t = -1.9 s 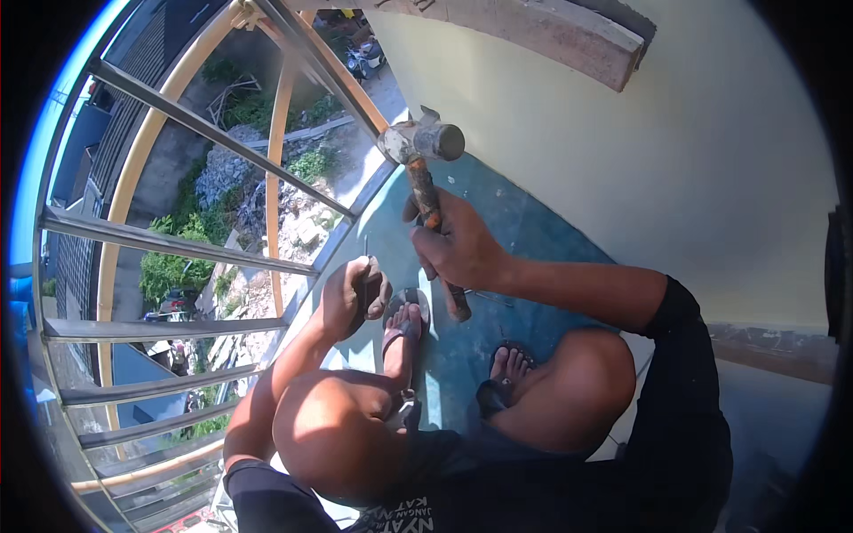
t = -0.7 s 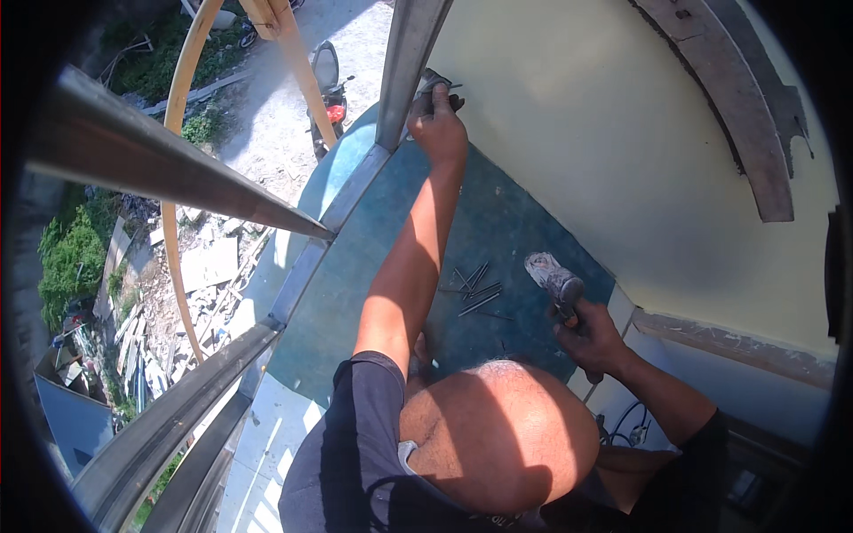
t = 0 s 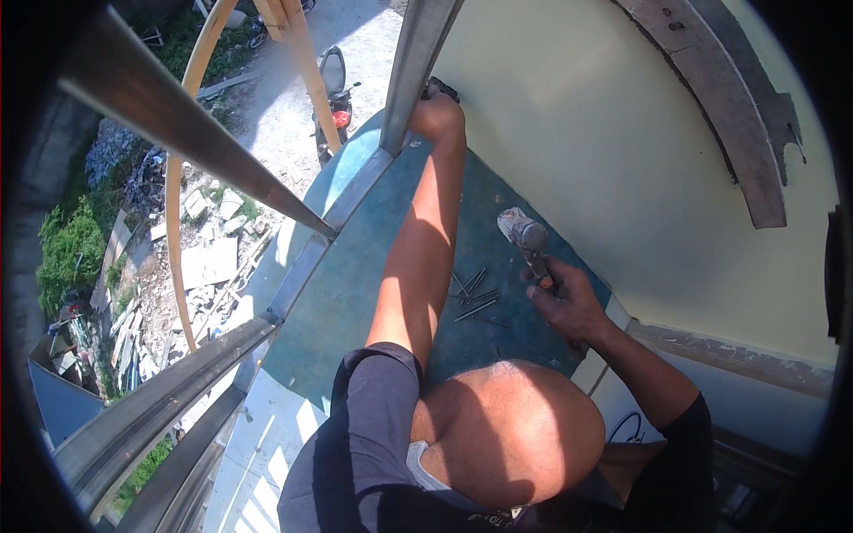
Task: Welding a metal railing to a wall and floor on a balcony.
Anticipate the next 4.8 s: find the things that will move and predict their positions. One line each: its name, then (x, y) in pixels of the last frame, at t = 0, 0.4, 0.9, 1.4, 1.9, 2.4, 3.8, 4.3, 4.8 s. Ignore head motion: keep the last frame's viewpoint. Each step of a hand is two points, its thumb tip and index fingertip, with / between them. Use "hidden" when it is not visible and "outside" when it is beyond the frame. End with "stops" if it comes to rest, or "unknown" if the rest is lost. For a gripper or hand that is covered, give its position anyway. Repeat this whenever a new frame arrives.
hammer with orange and black handle: (541, 270) (528, 162) (502, 174) (484, 75) (444, 43) hidden (412, 66) (410, 63) (414, 32)
long steel nail: (464, 124) (469, 143) (348, 90) hidden hidden hidden hidden hidden (419, 87)
left hand: (430, 86)/(426, 86) (457, 143)/(454, 144) (325, 90)/(338, 86) (412, 83)/(409, 84) (415, 91)/(413, 89) (427, 87)/(429, 85) (429, 90)/(431, 90) (431, 87)/(435, 88) (339, 125)/(334, 111)
right hand: (531, 292)/(529, 280) (521, 181)/(526, 171) (489, 187)/(493, 184) (468, 83)/(478, 79) (416, 59)/(419, 53) (416, 70)/(433, 61) (419, 71)/(412, 59) (415, 66)/(409, 55) (436, 41)/(416, 32)

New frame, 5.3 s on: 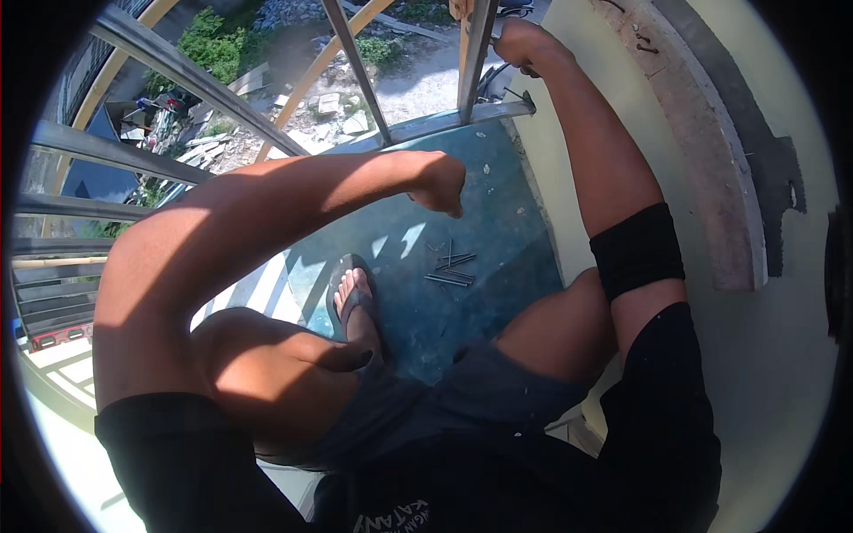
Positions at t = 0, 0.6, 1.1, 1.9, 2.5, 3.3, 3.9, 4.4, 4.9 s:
hammer with orange and black handle: (498, 41) (521, 47) (518, 57) (503, 54) (502, 56) (490, 56) (476, 55) (486, 62) (479, 57)
left hand: (454, 213)/(439, 204) (531, 121)/(519, 136) (533, 96)/(526, 110) (537, 121)/(518, 132) (539, 94)/(527, 98) (524, 96)/(519, 106) stops
right hand: (499, 52)/(508, 56) (532, 47)/(521, 50) (537, 59)/(531, 57) (515, 59)/(511, 56) (509, 57)/(514, 59) (504, 59)/(504, 57) (493, 59)/(489, 56) (490, 60)/(489, 57) (481, 58)/(481, 53)

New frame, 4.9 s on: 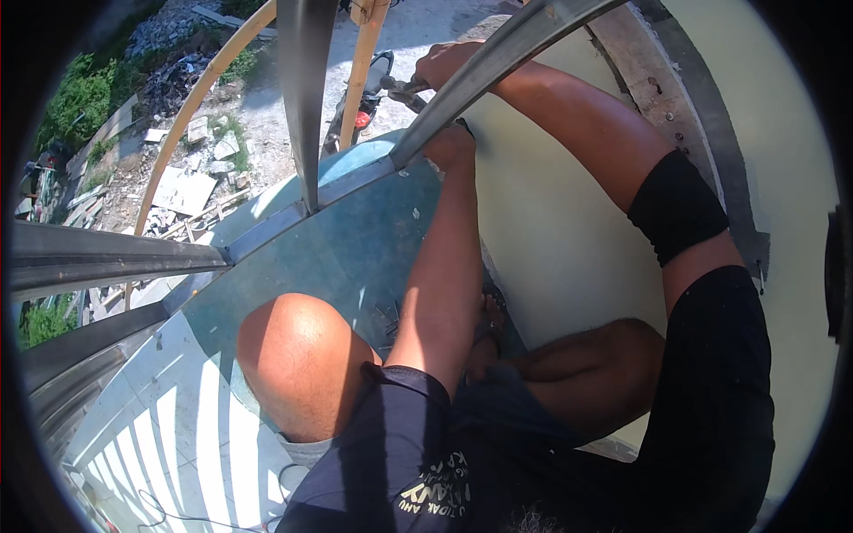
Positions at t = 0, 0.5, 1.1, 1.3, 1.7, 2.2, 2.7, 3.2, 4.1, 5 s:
left hand: (451, 120)/(443, 130) (451, 119)/(442, 130) (451, 120)/(442, 131) (453, 119)/(445, 129) (453, 118)/(446, 128) (454, 120)/(443, 129) (454, 121)/(446, 128) (453, 118)/(446, 127) (450, 172)/(407, 160) (405, 158)/(394, 153)
right hand: (425, 87)/(420, 78) (431, 89)/(423, 80) (434, 85)/(427, 80) (429, 88)/(424, 81) (443, 87)/(437, 82) (436, 82)/(430, 76) (428, 87)/(425, 80) (434, 83)/(427, 76) (440, 77)/(442, 74) (446, 92)/(443, 81)

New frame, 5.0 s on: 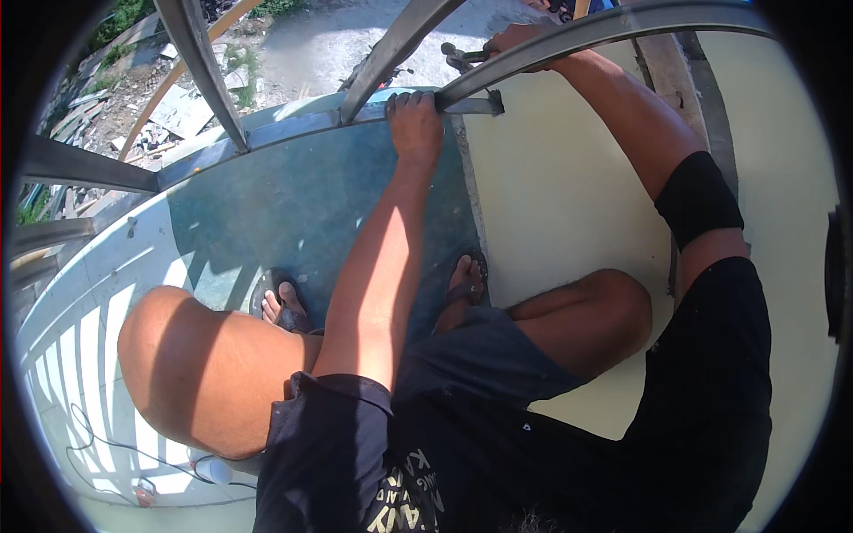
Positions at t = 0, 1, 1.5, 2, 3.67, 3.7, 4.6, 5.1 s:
hammer with orange and black handle: (482, 56) (493, 52) (484, 20) (489, 48) (494, 56) (493, 47) (504, 59) (492, 40)
right hand: (497, 62)/(496, 53) (516, 60)/(510, 50) (483, 21)/(473, 10) (505, 54)/(505, 48) (512, 59)/(501, 48) (514, 60)/(503, 50) (506, 48)/(501, 39) (504, 49)/(503, 44)

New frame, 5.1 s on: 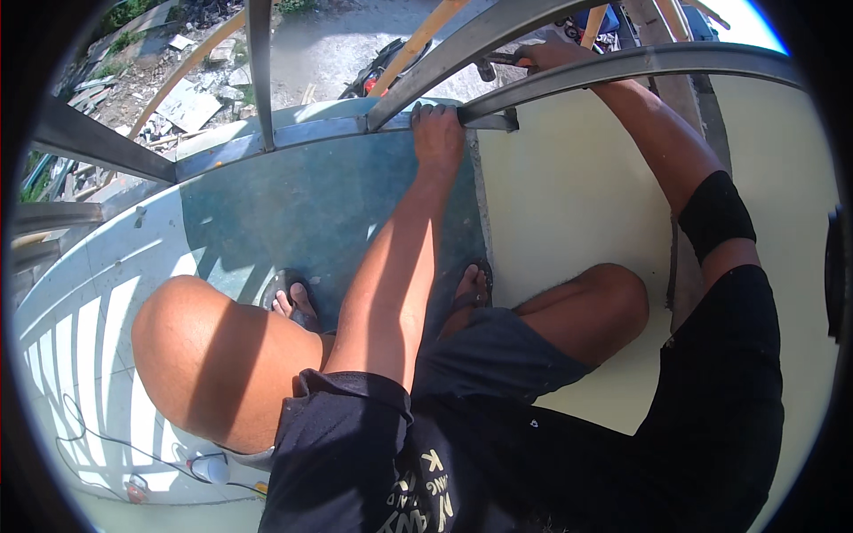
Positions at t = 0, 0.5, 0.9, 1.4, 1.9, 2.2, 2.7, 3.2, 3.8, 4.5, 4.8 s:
hammer with orange and black handle: (514, 60) (524, 36) (522, 46) (514, 77) (517, 75) (535, 101) (528, 219) (470, 285) stops
left hand: (454, 121)/(451, 119) (455, 121)/(453, 118) (456, 121)/(453, 119) (456, 119)/(454, 117) (452, 118)/(453, 120) (449, 118)/(450, 116) (451, 122)/(452, 116) (440, 126)/(441, 109) (442, 131)/(436, 118) (444, 127)/(436, 109) (401, 247)/(379, 241)
right hand: (525, 70)/(524, 65) (532, 49)/(521, 36) (525, 52)/(519, 43) (537, 85)/(531, 79) (540, 94)/(539, 96) (536, 115)/(546, 110) (525, 239)/(534, 232) (462, 314)/(477, 296) (454, 307)/(462, 295) stops

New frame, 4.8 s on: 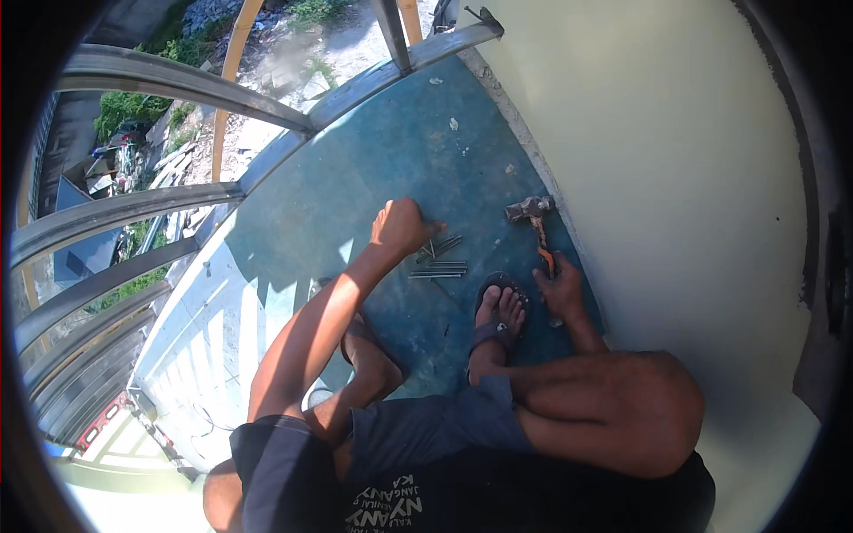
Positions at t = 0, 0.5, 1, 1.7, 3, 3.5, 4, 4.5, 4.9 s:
hammer with orange and black handle: (544, 247) (546, 246) (544, 249) (543, 248) (541, 247) (539, 221) (565, 176) (536, 87) (533, 45)
long steel nail: (432, 247) (484, 56) hidden hidden hidden hidden hidden hidden hidden
left hand: (437, 223)/(413, 223) (478, 71)/(477, 73) (503, 44)/(497, 43) (500, 36)/(488, 32) (508, 34)/(502, 24) (500, 37)/(496, 30) (487, 43)/(506, 31) (494, 44)/(514, 31) (505, 46)/(515, 32)
right hand: (536, 270)/(542, 258) (536, 273)/(544, 263) (536, 273)/(544, 262) (533, 275)/(544, 263) (533, 275)/(544, 262) (528, 249)/(542, 234) (566, 207)/(578, 173) (566, 92)/(560, 90) (560, 39)/(566, 45)

